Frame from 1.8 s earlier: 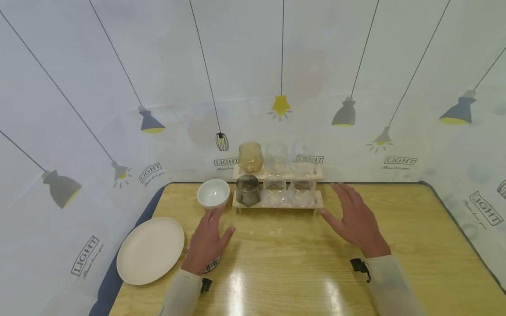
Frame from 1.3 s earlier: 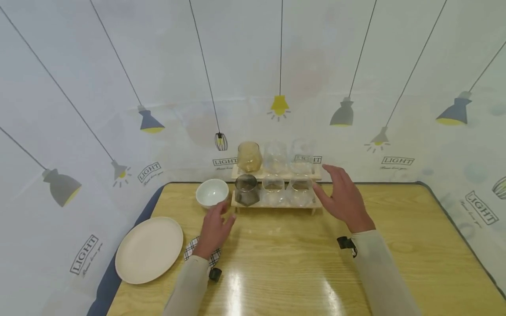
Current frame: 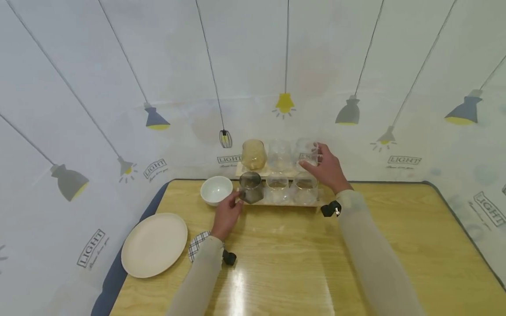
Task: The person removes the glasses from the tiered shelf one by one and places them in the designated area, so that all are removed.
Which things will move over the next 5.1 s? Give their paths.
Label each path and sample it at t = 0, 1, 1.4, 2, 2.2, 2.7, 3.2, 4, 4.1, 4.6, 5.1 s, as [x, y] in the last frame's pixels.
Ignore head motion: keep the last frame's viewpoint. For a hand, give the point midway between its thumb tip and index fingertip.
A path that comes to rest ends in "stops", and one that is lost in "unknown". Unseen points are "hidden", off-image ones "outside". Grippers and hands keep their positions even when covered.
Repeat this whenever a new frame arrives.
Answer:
clear faceted glass: [307, 154] [320, 155] [326, 168] [322, 204] [319, 215] [314, 227] [311, 231] stops
right hand: [306, 152] [321, 152] [327, 164] [322, 201] [319, 212] [313, 225] [311, 229] [314, 217] [314, 214] [310, 195] [301, 177]

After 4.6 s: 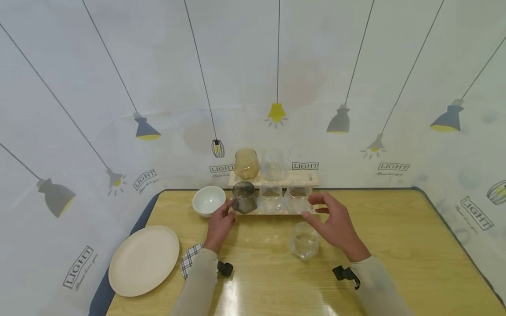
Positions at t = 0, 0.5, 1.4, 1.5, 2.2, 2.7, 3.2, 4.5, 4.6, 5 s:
clear textured glass: [272, 164] [272, 164] [272, 164] [272, 163] [273, 161] [279, 154] [296, 167] [339, 217] [340, 220] [341, 235]
right hand: [304, 203] [294, 185] [276, 158] [275, 157] [272, 158] [278, 152] [294, 164] [335, 213] [336, 216] [337, 229]

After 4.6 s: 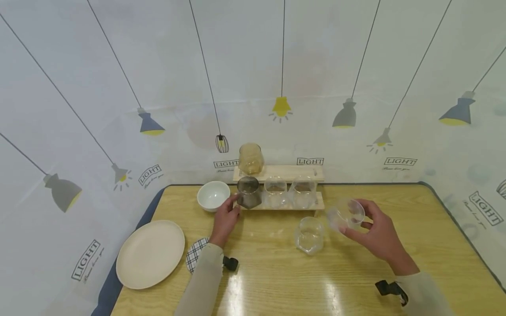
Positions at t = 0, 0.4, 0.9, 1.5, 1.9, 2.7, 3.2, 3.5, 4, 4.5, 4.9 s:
clear textured glass: [345, 216] [346, 231] [344, 235] stops
right hand: [341, 212] [342, 224] [341, 229] [341, 226] [340, 216] [321, 188] [288, 170] [271, 162] [254, 156] [251, 157] [254, 153]

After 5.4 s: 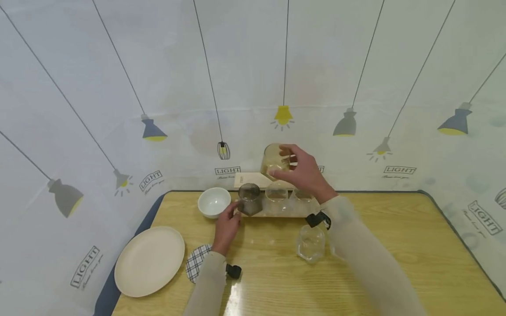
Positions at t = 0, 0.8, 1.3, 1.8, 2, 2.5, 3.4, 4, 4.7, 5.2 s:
amber glass: [275, 162] [328, 192] [363, 209] [382, 225] [382, 233] [381, 243] [386, 244] stops
right hand: [274, 159] [324, 187] [357, 205] [377, 218] [377, 226] [376, 236] [382, 223] [355, 201] [310, 189] [302, 191]

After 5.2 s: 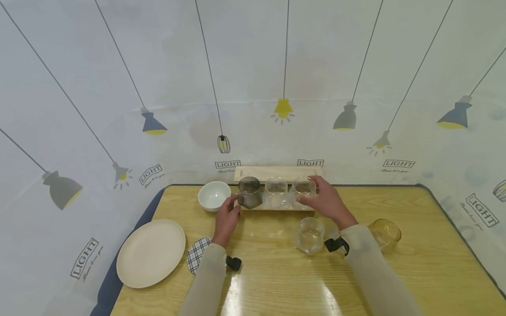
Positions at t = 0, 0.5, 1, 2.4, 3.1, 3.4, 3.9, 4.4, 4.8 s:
gold-rimmed clear glass: [304, 193] [305, 193] [316, 197] [320, 276] stops
right hand: [301, 185] [302, 186] [314, 191] [318, 267] [314, 268] [315, 265] [313, 231] [299, 197] [285, 183]

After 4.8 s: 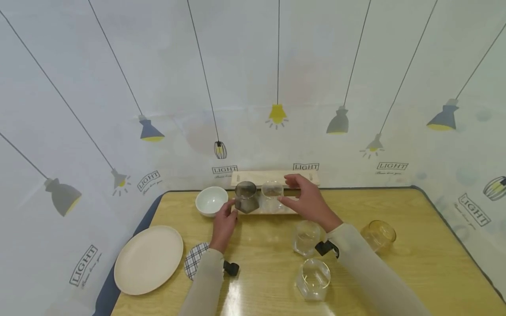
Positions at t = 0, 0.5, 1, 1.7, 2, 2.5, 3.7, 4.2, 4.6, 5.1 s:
gold-rimmed clear glass: [272, 197] [272, 196] [273, 198] [284, 194] [300, 198] [326, 215] [357, 279] stops
right hand: [280, 186] [273, 189] [271, 192] [284, 188] [299, 192] [325, 208] [352, 266] [352, 269] [352, 261] [341, 237]

